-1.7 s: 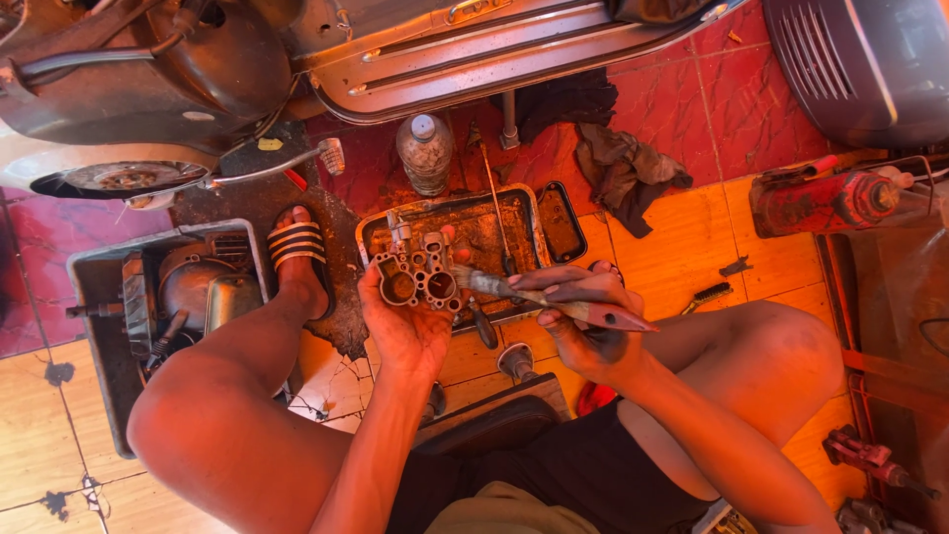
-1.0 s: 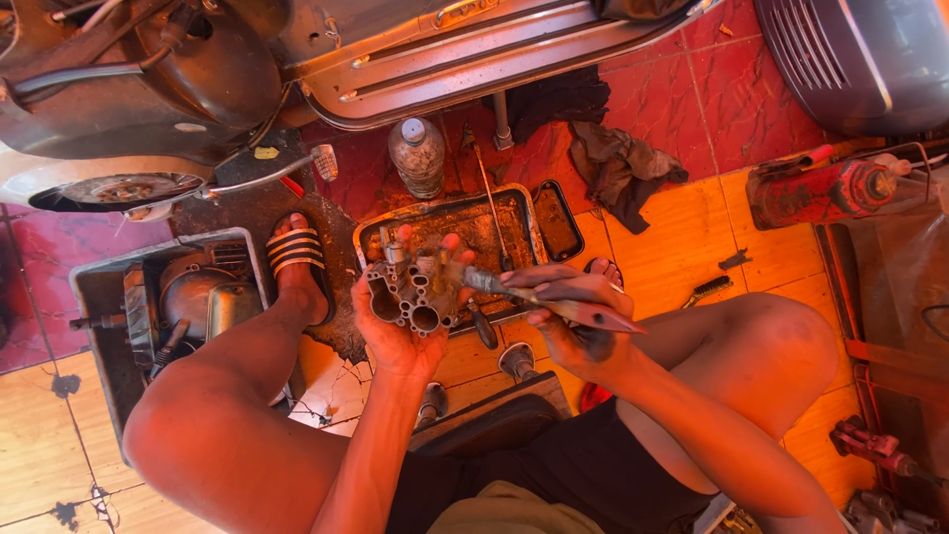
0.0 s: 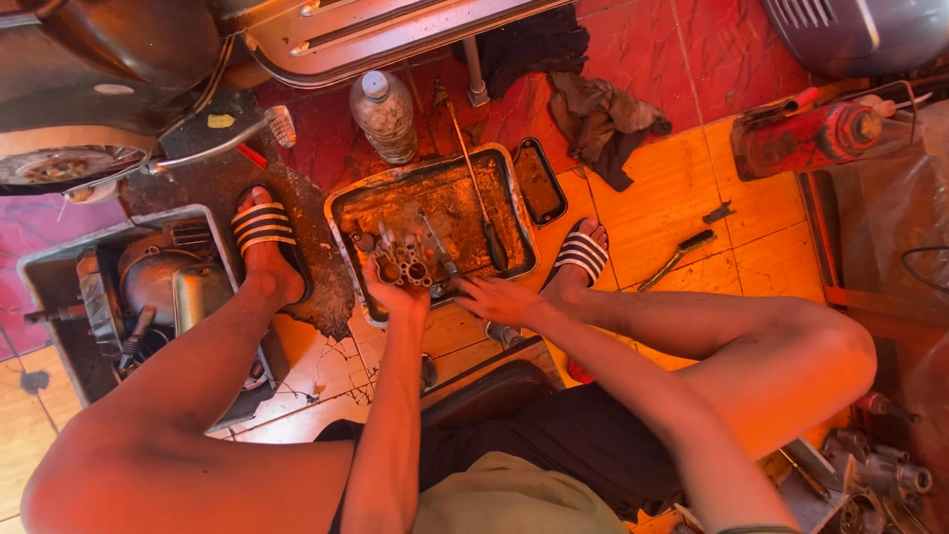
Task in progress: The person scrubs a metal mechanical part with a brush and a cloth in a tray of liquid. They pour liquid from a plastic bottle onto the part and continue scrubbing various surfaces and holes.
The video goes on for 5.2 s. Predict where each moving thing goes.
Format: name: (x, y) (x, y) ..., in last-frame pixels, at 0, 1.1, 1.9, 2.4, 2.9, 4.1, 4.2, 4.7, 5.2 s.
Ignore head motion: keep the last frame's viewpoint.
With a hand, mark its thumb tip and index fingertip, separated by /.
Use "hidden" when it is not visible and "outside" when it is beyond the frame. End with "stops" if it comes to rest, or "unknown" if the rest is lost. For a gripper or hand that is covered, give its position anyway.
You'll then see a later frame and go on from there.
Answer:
metal carburetor body: (402, 261) (403, 289) (353, 172) (353, 168) (360, 174) (383, 211) (385, 212) (405, 207) (412, 209)
clear plastic bottle with blue cap: (385, 117) (385, 117) (386, 113) (386, 115) (377, 79) (480, 217) (485, 212) (506, 192) (531, 194)
left hand: (365, 254)/(385, 238) (375, 282)/(393, 264) (317, 169)/(333, 160) (313, 166)/(333, 157) (299, 239)/(283, 180) (359, 221)/(361, 214) (358, 217)/(360, 206) (386, 210)/(382, 200) (388, 211)/(393, 209)
right hand: (472, 308)/(457, 299) (451, 306)/(439, 290) (385, 169)/(410, 118) (382, 167)/(412, 121) (392, 161)/(394, 98) (485, 241)/(474, 181) (496, 235)/(480, 175) (517, 216)/(494, 160) (539, 221)/(516, 166)

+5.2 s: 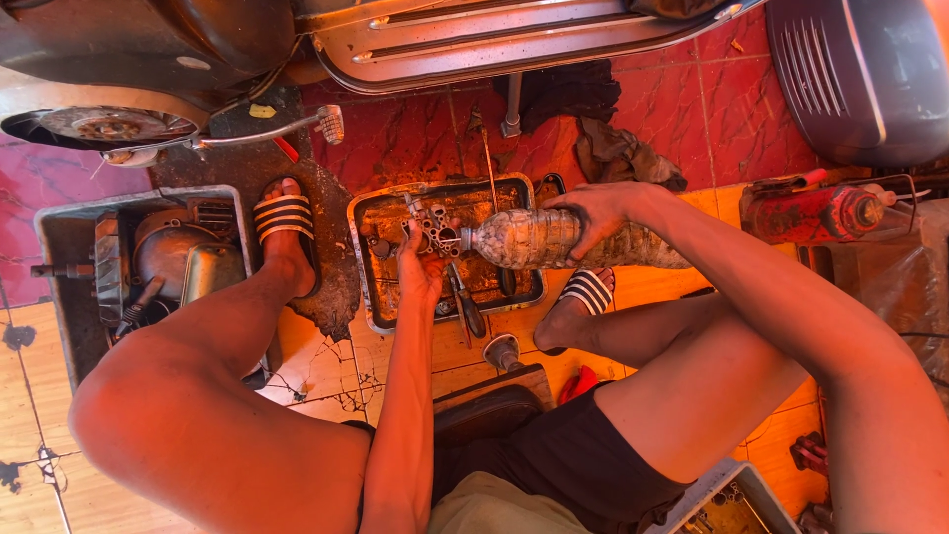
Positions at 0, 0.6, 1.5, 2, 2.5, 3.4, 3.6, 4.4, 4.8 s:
metal carburetor body: (436, 231) (437, 242) (437, 247) (434, 249) (437, 251) (436, 250) (433, 252) (445, 253) (443, 241)
left hand: (413, 230)/(417, 229) (412, 227)/(422, 226) (446, 231)/(408, 230) (440, 235)/(412, 224) (441, 246)/(420, 229) (406, 237)/(430, 237) (420, 238)/(414, 237) (428, 239)/(430, 245) (422, 230)/(430, 232)

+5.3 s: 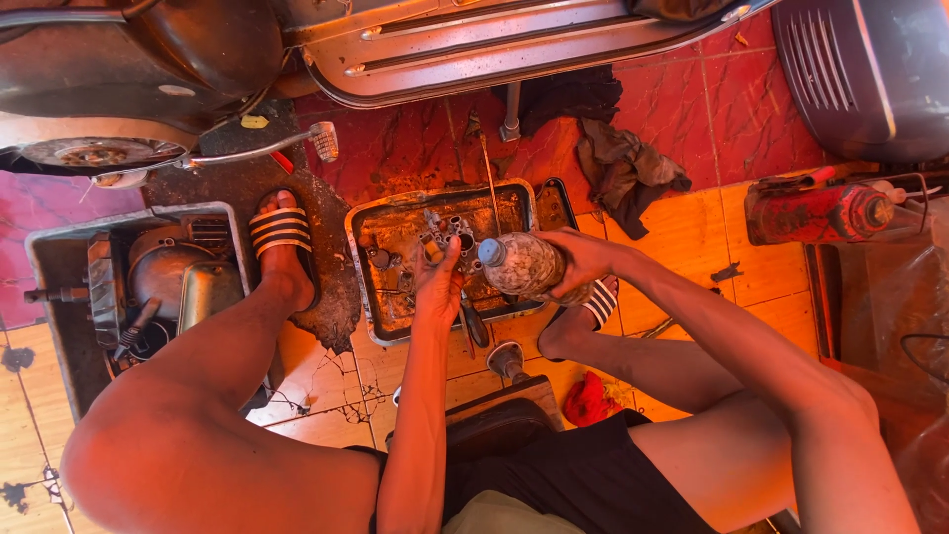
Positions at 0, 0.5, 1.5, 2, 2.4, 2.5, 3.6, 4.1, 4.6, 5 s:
metal carburetor body: (449, 242) (421, 247) (400, 271) (388, 286) (394, 290) (394, 292) (446, 292) (433, 288) (438, 297) (443, 298)
paintbrush with wooden handle: (464, 322) (464, 322) (464, 322) (458, 318) (456, 316) (450, 309) (541, 294) (523, 297) (507, 307) (507, 320)
clear plastic bottle with blue cap: (534, 267) (493, 213) (417, 137) (413, 146) stops
left hand: (454, 242)/(418, 243) (416, 235)/(387, 254) (395, 270)/(380, 269) (375, 294)/(374, 291) (358, 290)/(357, 268) (287, 275)/(276, 205) (421, 272)/(449, 270) (402, 245)/(425, 250) (411, 258)/(418, 253) (416, 270)/(421, 266)
right hand: (549, 297)/(526, 233) (495, 250)/(490, 200) (407, 179)/(441, 126) (484, 360)/(456, 347) (474, 349)/(458, 339) (466, 341)/(452, 330) (542, 309)/(533, 300) (517, 298)/(525, 301) (480, 316)/(483, 317) (496, 324)/(478, 335)

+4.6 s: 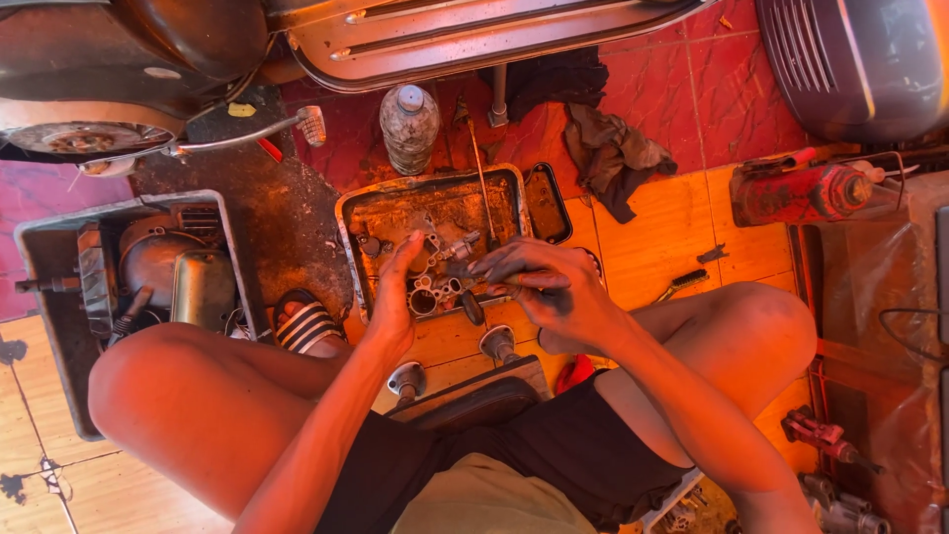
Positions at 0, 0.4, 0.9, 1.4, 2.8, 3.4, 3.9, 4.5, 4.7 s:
metal carburetor body: (439, 273) (444, 276) (441, 277) (440, 274) (443, 287) (445, 293) (450, 303) (446, 289) (440, 287)
paintbrush with wooden handle: (507, 276) (507, 288) (507, 284) (498, 290) (478, 299) (482, 299) (484, 306) (478, 289) (472, 295)
left hand: (413, 234)/(419, 232) (417, 249)/(422, 246) (415, 245)/(425, 244) (422, 234)/(428, 238) (410, 253)/(435, 251) (413, 250)/(446, 269) (428, 252)/(457, 273) (401, 260)/(422, 263) (404, 256)/(424, 261)
right hand: (482, 282)/(485, 282) (497, 291)/(481, 299) (487, 287)/(481, 295) (475, 293)/(477, 299) (472, 301)/(459, 303) (481, 300)/(454, 296) (479, 304)/(456, 302) (451, 284)/(446, 282) (439, 296)/(440, 291)

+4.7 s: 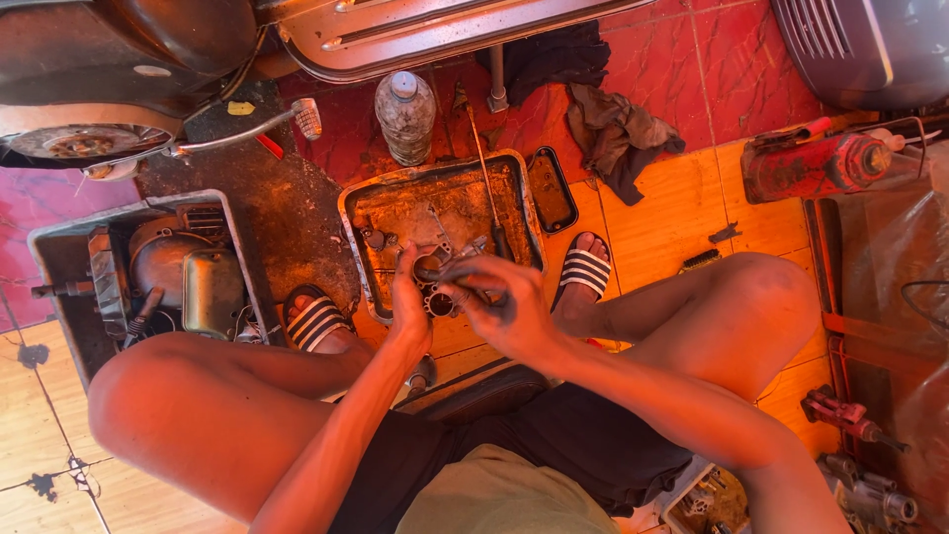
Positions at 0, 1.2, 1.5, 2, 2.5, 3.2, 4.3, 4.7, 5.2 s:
metal carburetor body: (443, 277) (457, 283) (454, 283) (460, 285) (451, 285) (457, 288) (448, 269) (462, 277) (462, 273)
paintbrush with wooden handle: (472, 282) (484, 279) (478, 282) (480, 274) (477, 281) (484, 275) (482, 270) (488, 257) (488, 251)
left hand: (405, 247)/(426, 251) (431, 246)/(444, 239) (431, 250)/(449, 245) (427, 249)/(433, 249) (428, 250)/(459, 267) (432, 245)/(453, 262) (408, 242)/(417, 243) (431, 243)/(426, 244) (432, 247)/(445, 239)
right hand: (436, 283)/(436, 278) (490, 290)/(467, 284) (483, 297)/(458, 292) (488, 282)/(466, 276) (481, 288)/(457, 292) (486, 279)/(463, 283) (479, 274)/(461, 274) (487, 265)/(461, 258) (492, 266)/(463, 256)

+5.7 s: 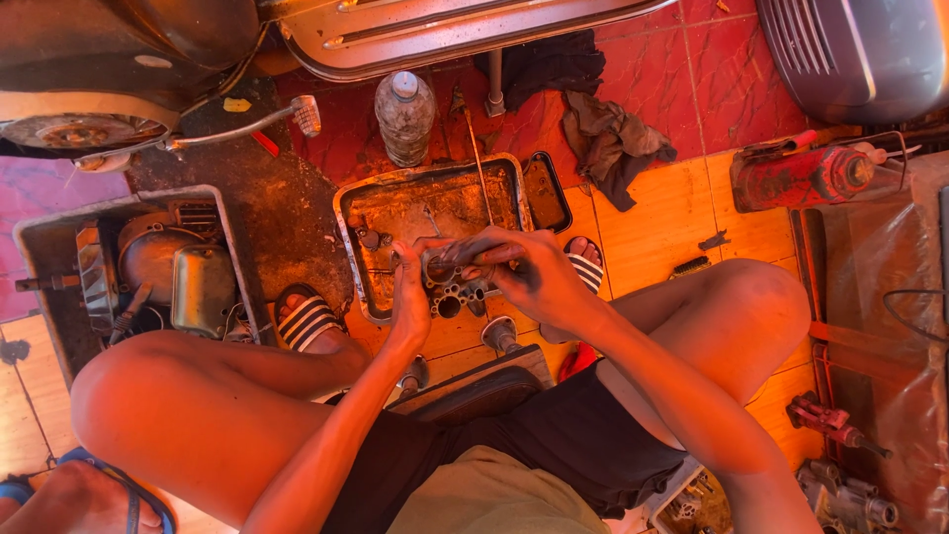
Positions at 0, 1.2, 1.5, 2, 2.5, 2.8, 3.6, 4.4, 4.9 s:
paintbrush with wooden handle: (483, 257) (480, 266) (477, 265) (470, 270) (469, 267) (464, 282) (472, 278) stops
left hand: (397, 242)/(453, 235) (379, 252)/(441, 236) (378, 250)/(434, 232) (391, 249)/(443, 233) (393, 243)/(440, 229) (401, 243)/(444, 234) (415, 242)/(437, 257) (418, 242)/(444, 245) (410, 241)/(426, 234)
right hand: (469, 267)/(459, 275) (448, 271)/(458, 253) (452, 272)/(456, 255) (461, 278)/(460, 272) (462, 281)/(454, 265) (469, 289)/(443, 274) (474, 287)/(457, 289) (480, 283)/(459, 283) (479, 278)/(457, 272)

